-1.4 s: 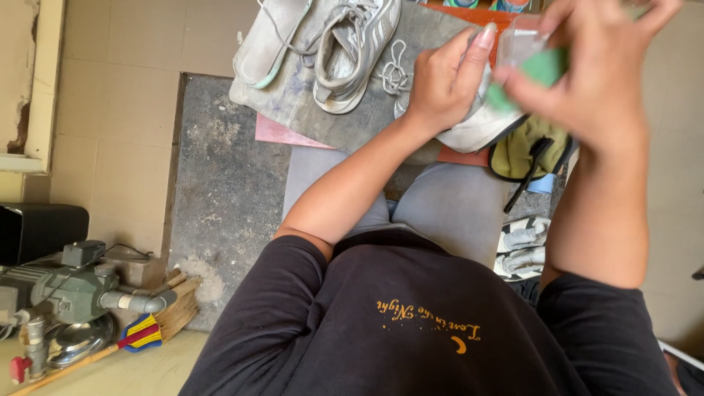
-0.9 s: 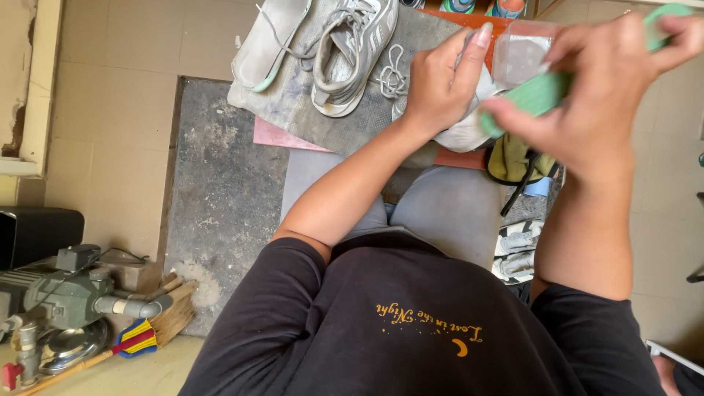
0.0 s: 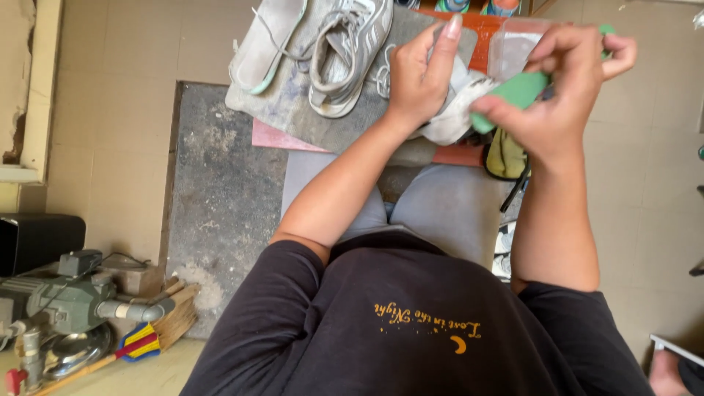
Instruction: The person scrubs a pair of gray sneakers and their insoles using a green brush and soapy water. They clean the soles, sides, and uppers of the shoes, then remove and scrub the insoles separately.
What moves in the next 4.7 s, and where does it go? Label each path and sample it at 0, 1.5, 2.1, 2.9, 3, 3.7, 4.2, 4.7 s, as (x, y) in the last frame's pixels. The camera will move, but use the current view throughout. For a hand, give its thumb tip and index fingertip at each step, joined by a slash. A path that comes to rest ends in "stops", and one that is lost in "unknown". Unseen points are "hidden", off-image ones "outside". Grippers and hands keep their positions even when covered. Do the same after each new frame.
green scrub brush: (539, 81) (425, 169) (441, 120) (472, 93) (473, 91) (465, 110) (464, 112) (472, 85)
gray sneaker: (453, 108) (386, 167) (419, 48) (421, 29) (422, 26) (424, 29) (427, 28) (425, 23)
left hand: (453, 29)/(442, 65) (411, 157)/(405, 151) (417, 97)/(404, 94) (421, 100)/(404, 90) (419, 101)/(407, 90) (418, 106)/(412, 90) (419, 105)/(412, 89) (421, 98)/(409, 92)
right hand: (489, 100)/(549, 51) (401, 208)/(402, 149) (406, 115)/(423, 109) (450, 104)/(474, 79) (457, 99)/(471, 79) (455, 99)/(453, 96) (448, 104)/(448, 98) (453, 78)/(457, 67)

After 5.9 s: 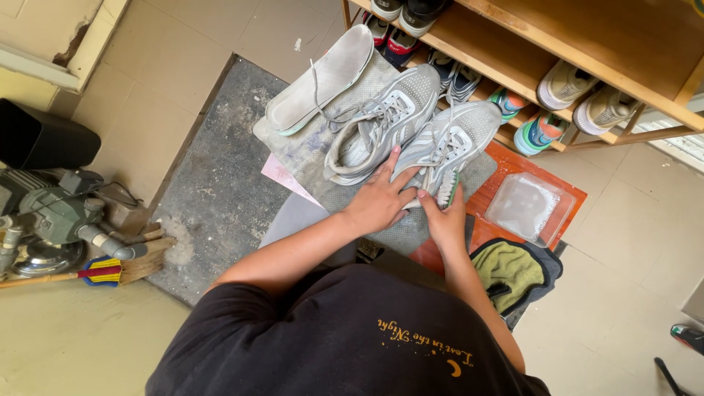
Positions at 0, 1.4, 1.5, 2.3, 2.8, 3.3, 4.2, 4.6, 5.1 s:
green scrub brush: (447, 191) (443, 184) (444, 183) (482, 196) (356, 185) (398, 182) (386, 191) (373, 188) (374, 158)
gray sneaker: (451, 148) (445, 141) (443, 139) (442, 143) (347, 86) (313, 103) (362, 104) (362, 104) (369, 100)
gray sneaker: (383, 123) (383, 123) (383, 123) (383, 123) (383, 123) (396, 125) (422, 125) (420, 123) (426, 118)
gray insole with mint underside: (321, 80) (321, 80) (321, 80) (321, 80) (321, 80) (321, 80) (324, 76) (325, 68) (272, 62)
left hand: (402, 212)/(412, 190) (393, 224)/(416, 188) (388, 231)/(415, 188) (400, 206)/(407, 196) (323, 161)/(323, 152) (297, 175)/(290, 169) (313, 126)/(294, 83) (307, 124)/(282, 81) (265, 107)/(245, 76)
right hand: (418, 187)/(438, 180) (424, 188)/(438, 168) (423, 188)/(439, 167) (461, 180)/(471, 183) (341, 183)/(346, 163) (375, 166)/(387, 166) (377, 184)/(385, 172) (345, 193)/(347, 145) (386, 163)/(365, 156)

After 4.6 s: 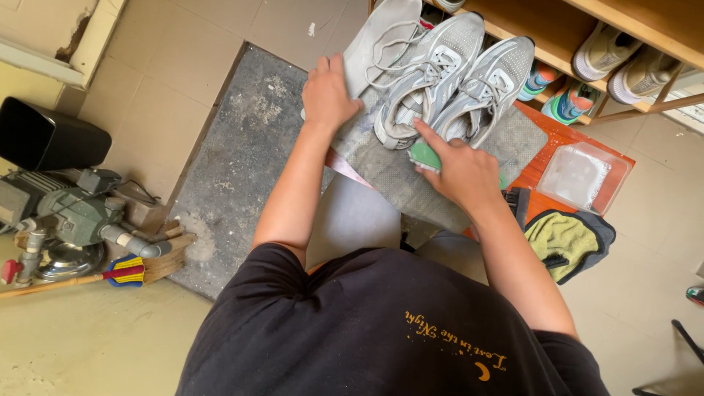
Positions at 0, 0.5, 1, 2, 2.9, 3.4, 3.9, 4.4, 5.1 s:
green scrub brush: (445, 163) (434, 135) (377, 131) (504, 166) (493, 178) (490, 176) (493, 171) (512, 164) (589, 168)
gray sneaker: (431, 79) (428, 77) (367, 66) (367, 75) stops
gray sneaker: (484, 97) (481, 94) (423, 83) (417, 95) stops
gray insole with mint underside: (376, 46) (324, 42) (249, 35) (508, 128) (471, 138) stops
gray insole with mint underside: hidden (337, 64) (287, 47) (523, 139) (502, 156) (506, 151) (504, 159) stops
left hand: (361, 105)/(337, 61) (325, 87)/(304, 56) (282, 75)/(241, 43) (480, 186)/(461, 143) (453, 178)/(440, 144) (455, 183)/(446, 164) (489, 174)/(481, 139) (511, 158)/(506, 125) (467, 221)/(487, 191)
right hand: (415, 170)/(417, 122) (447, 140)/(424, 134) (374, 122)/(364, 124) (487, 168)/(529, 149) (482, 187)/(500, 163) (479, 182)/(507, 156) (484, 178)/(508, 153) (497, 174)/(518, 150) (585, 180)/(592, 175)

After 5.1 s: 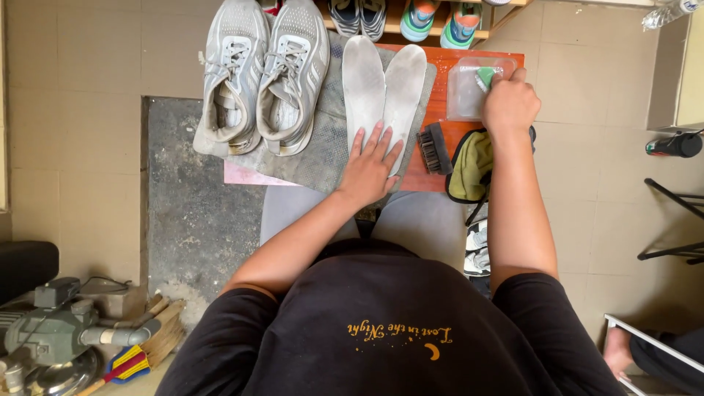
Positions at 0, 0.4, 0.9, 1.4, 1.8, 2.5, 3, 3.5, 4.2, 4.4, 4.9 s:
green scrub brush: (489, 79) (477, 85) (474, 88) (369, 117) (360, 121) (368, 109) (362, 121) (383, 90) (364, 136) (379, 106) (375, 126)
gray insole with mint underside: (364, 101) (364, 101) (354, 91) (367, 96) stops
left hand: (397, 180)/(401, 142) (395, 178)/(401, 143) (379, 175)/(385, 139) (336, 157)/(338, 150) (338, 157)/(343, 144) stops
right hand: (491, 91)/(496, 84) (471, 101)/(480, 98) (477, 96)/(475, 80) (370, 130)/(360, 109) (361, 127)/(354, 113) (369, 116)/(362, 99) (362, 125)/(354, 104) (378, 108)/(373, 88) (366, 140)/(359, 122) (371, 126)/(379, 119) (371, 135)/(372, 121)

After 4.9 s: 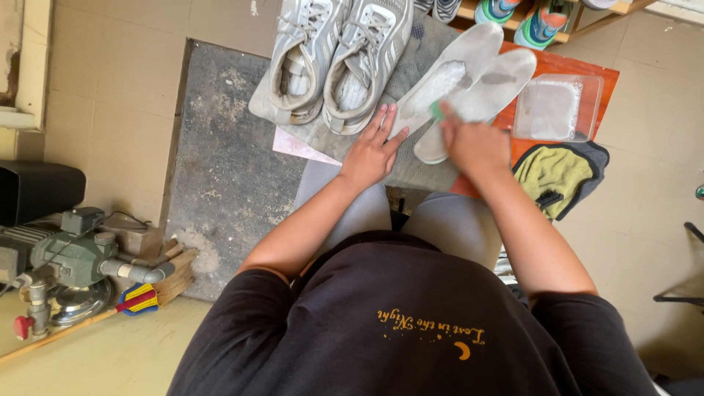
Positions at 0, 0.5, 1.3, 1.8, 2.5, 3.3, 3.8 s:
green scrub brush: (447, 117) (572, 114) (551, 105) (546, 104) (561, 98) (470, 70) (431, 87)
gray insole with mint underside: (444, 81) (427, 97) (435, 83) (437, 81) (433, 95) (428, 98) (431, 91)
left hand: (396, 143)/(406, 130) (388, 158)/(387, 158) (427, 132)/(431, 93) (430, 126)/(439, 95) (414, 135)/(435, 109) (419, 136)/(430, 117) (416, 137)/(429, 116)
right hand: (442, 126)/(443, 111) (564, 121)/(584, 116) (549, 108)/(560, 106) (542, 107)/(553, 102) (561, 104)/(567, 95) (459, 86)/(464, 59) (436, 93)/(444, 63)

